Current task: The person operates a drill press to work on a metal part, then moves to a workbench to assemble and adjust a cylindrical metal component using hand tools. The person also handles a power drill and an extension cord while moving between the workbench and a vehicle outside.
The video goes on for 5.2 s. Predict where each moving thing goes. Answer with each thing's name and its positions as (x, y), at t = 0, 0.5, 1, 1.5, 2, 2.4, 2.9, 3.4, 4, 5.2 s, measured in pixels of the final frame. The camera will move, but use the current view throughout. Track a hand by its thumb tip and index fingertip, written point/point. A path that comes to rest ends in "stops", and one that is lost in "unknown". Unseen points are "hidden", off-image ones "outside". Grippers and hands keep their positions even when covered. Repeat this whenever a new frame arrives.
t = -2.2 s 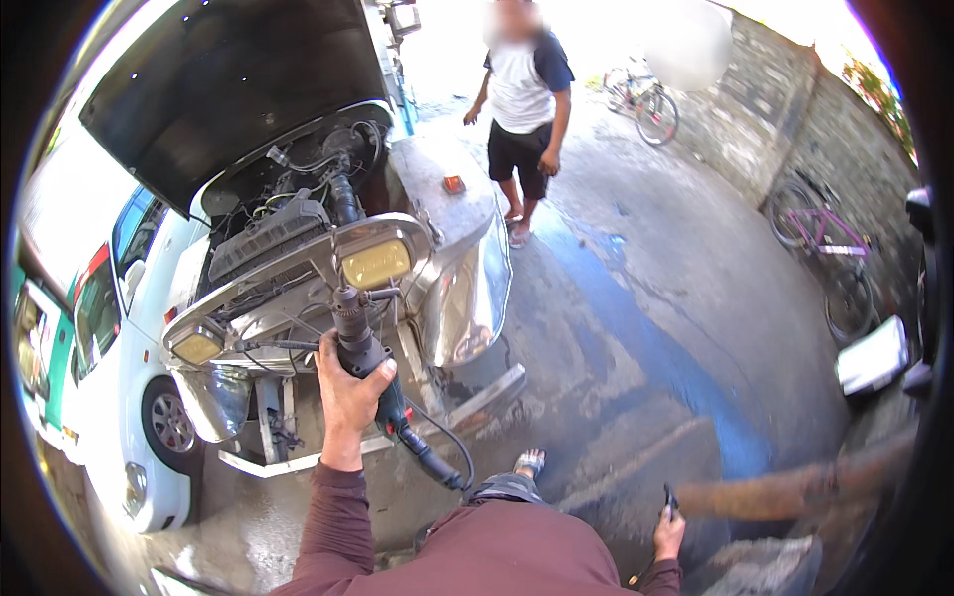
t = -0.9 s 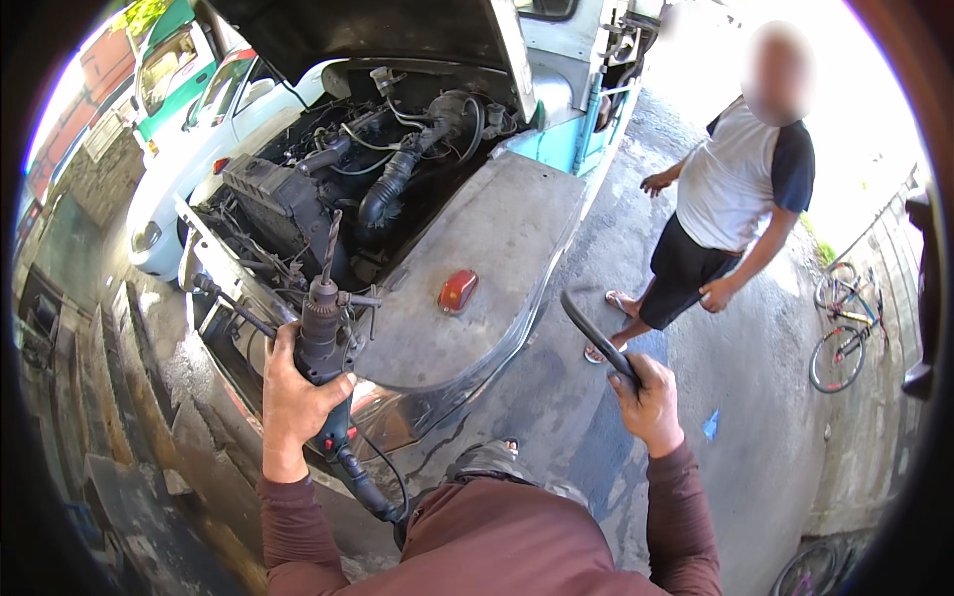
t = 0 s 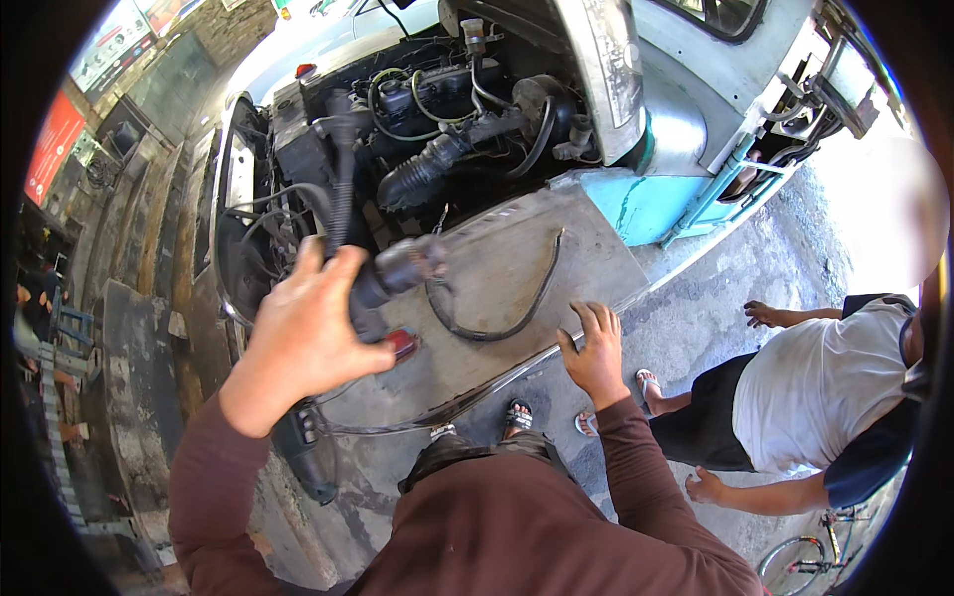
dark corded power drill: (355, 305) (492, 289) (508, 288) (485, 297) (485, 297) hidden hidden hidden hidden hidden
left hand: (378, 346)/(351, 253) (525, 309)/(512, 259) (533, 321)/(532, 256) (334, 496)/(320, 492) (375, 585)/(382, 587) (298, 552)/(303, 554) (212, 490)/(220, 495) (141, 379)/(144, 383) (139, 315)/(143, 322) (112, 269)/(113, 266)
right hand: (561, 336)/(574, 305) (587, 397)/(593, 384) (575, 401)/(577, 390) (583, 449)/(588, 439) (406, 451)/(414, 440) (269, 421)/(273, 412) (225, 352)/(234, 345) (233, 334)/(247, 331) (176, 214)/(182, 213) (127, 189)/(129, 192)

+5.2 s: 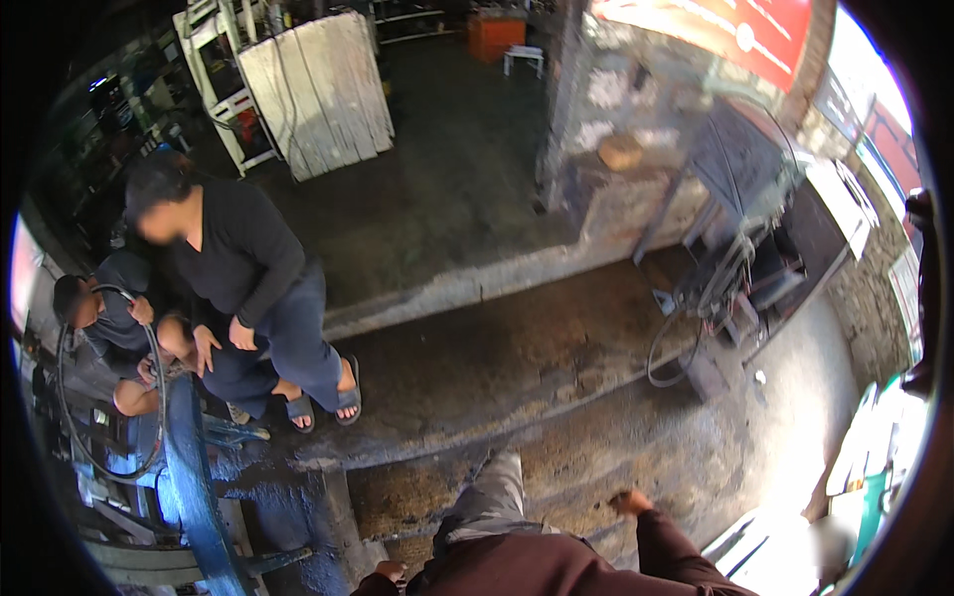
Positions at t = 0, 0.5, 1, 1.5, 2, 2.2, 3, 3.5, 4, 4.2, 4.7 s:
left hand: (402, 566)/(406, 572) (417, 384)/(411, 389) (418, 444)/(418, 450) (325, 187)/(327, 203) (313, 233)/(319, 234) (284, 225)/(290, 228) (153, 217)/(155, 219) (145, 199)/(145, 202) (169, 86)/(172, 86) (182, 45)/(186, 41) (189, 14)/(197, 7)
right hand: (608, 505)/(604, 501) (640, 444)/(635, 451) (552, 190)/(555, 193) (487, 120)/(495, 123) (382, 110)/(388, 112) (291, 111)/(297, 116) (163, 81)/(164, 81) (165, 72)/(169, 70) (192, 12)/(198, 6) (194, 3)/outside (191, 2)/outside

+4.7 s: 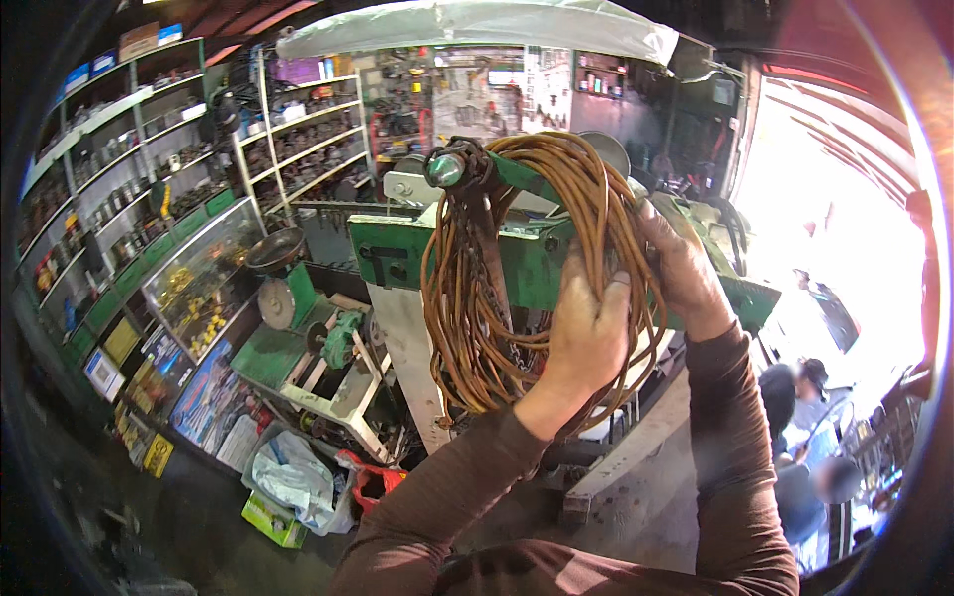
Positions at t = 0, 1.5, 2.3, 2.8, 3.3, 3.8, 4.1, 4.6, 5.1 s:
coiled orange extension cord: (540, 276) (391, 317) outside (707, 564) (769, 438) (777, 354) (778, 324) (771, 274) (758, 245)
left hand: (621, 283)/(599, 244) (289, 408)/(290, 371) (495, 584)/(553, 585) (690, 566)/(700, 560) (758, 442)/(757, 438) (775, 343)/(765, 341) (776, 312)/(768, 311) (766, 261)/(762, 263) (753, 229)/(751, 233)
right hand: (636, 213)/(615, 208) (467, 297)/(454, 189) outside/(579, 573) (715, 555)/(731, 519) (739, 554)/(746, 547) (777, 449)/(777, 434) (794, 340)/(802, 310) (772, 365)/(769, 365) (754, 300)/(752, 293)

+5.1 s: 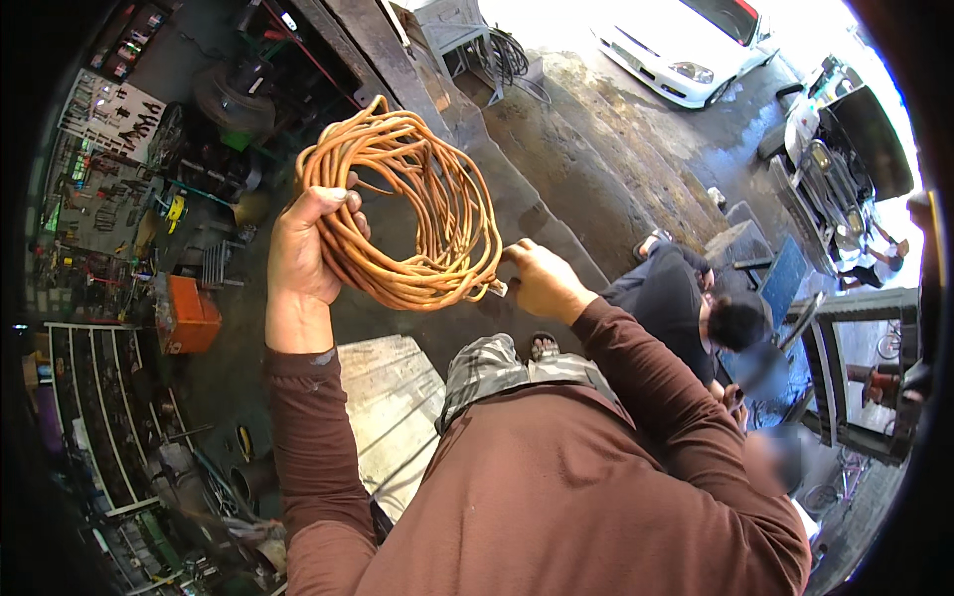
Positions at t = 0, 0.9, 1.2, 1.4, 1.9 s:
coiled orange extension cord: (400, 209) (450, 44) (472, 35) (482, 21) (499, 14)
left hand: (334, 190)/(354, 175) (428, 22)/(434, 26) outside outside outside/(490, 2)
right hand: (514, 284)/(504, 253) (517, 116)/(511, 108) (531, 136)/(531, 122) (520, 104)/(520, 106) (592, 48)/(590, 43)

